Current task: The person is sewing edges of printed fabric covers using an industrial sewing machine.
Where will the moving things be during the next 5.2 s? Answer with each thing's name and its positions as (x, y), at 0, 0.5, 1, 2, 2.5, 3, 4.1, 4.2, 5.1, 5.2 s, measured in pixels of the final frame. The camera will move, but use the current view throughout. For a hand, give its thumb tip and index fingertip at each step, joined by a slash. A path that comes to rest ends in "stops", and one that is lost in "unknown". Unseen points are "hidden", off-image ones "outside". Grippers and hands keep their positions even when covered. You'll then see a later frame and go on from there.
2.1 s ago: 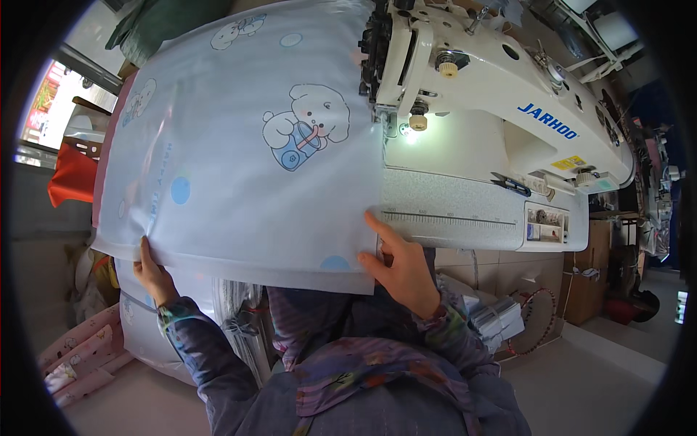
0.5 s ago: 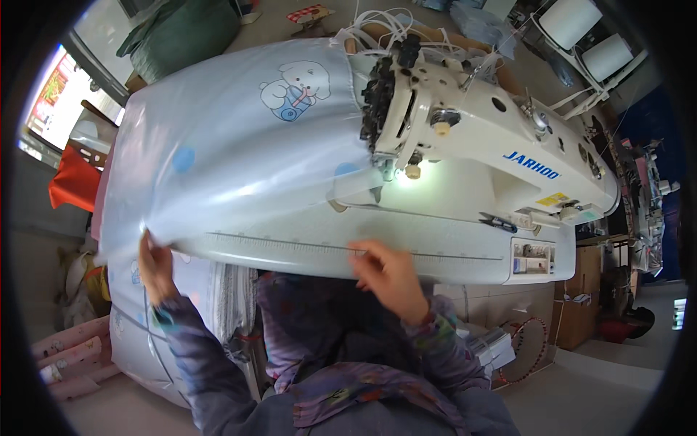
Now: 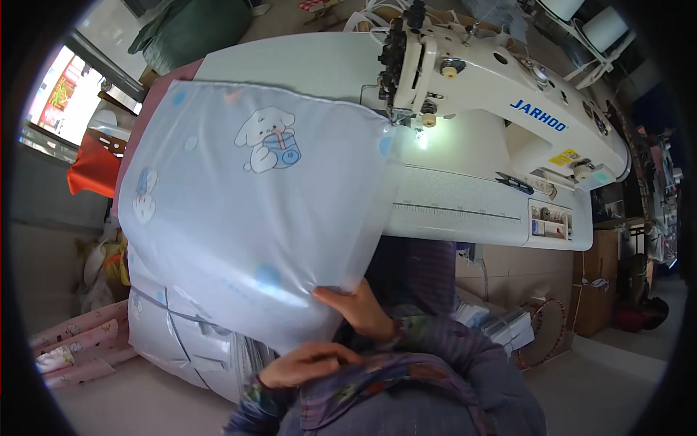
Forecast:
pale blue puppy-print fabric cover: (248, 202) (266, 215) (262, 184) (261, 185) (258, 186) (264, 210) (271, 178) (272, 178) (274, 157) (275, 148)
left hand: (320, 341)/(331, 338) (383, 229)/(382, 194) (390, 204)/(389, 169) (225, 283)/(202, 276) (209, 302)/(196, 292) (179, 322)/(186, 306) (170, 282)/(180, 275) (167, 282)/(177, 275) (169, 265)/(167, 260) (173, 259)/(164, 252)
right hand: (319, 290)/(317, 277) (359, 322)/(355, 310) (364, 295)/(361, 288) (357, 307)/(347, 294) (362, 300)/(359, 278) (377, 317)/(403, 269) (371, 295)/(378, 267) (371, 295)/(378, 266) (379, 266)/(384, 232) (383, 257)/(386, 224)

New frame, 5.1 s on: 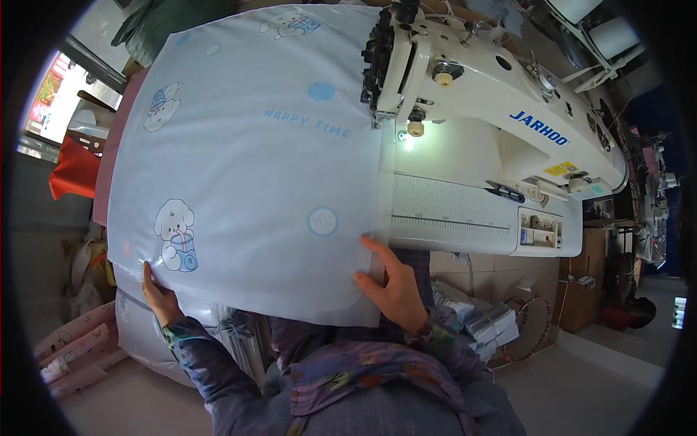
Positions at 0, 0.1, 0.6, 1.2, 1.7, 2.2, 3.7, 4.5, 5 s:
pale blue puppy-print fabric cover: (251, 158) (251, 149) (244, 113) (243, 105) (232, 171) (237, 187) (246, 184) (243, 141) (248, 105)
left hand: (151, 271)/(148, 265) (154, 265)/(145, 257) (147, 196)/(143, 207) (158, 207)/(152, 215) (270, 314)/(261, 309) (335, 220)/(341, 189) (185, 304)/(183, 287) (141, 249)/(149, 242) (150, 183)/(149, 194)
right hand: (359, 277)/(365, 242) (363, 268)/(367, 232) (366, 218)/(371, 194) (362, 185)/(369, 149) (353, 265)/(355, 239) (318, 290)/(316, 276) (356, 311)/(377, 258) (362, 261)/(370, 214) (379, 205)/(369, 177)

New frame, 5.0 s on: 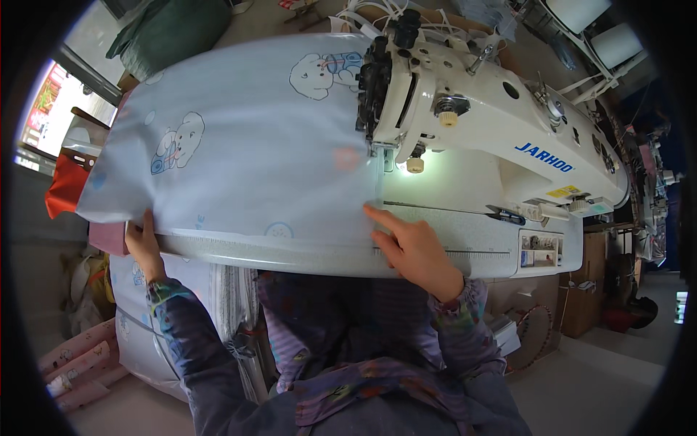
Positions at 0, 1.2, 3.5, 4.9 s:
pale blue puppy-print fabric cover: (240, 131) (210, 159) (245, 227) (244, 99)
left hand: (145, 210)/(144, 220) (193, 292)/(186, 286) (343, 365)/(362, 351) (340, 190)/(360, 178)
right hand: (377, 236)/(367, 207) (333, 315)/(326, 297) (361, 316)/(354, 285) (403, 196)/(380, 171)

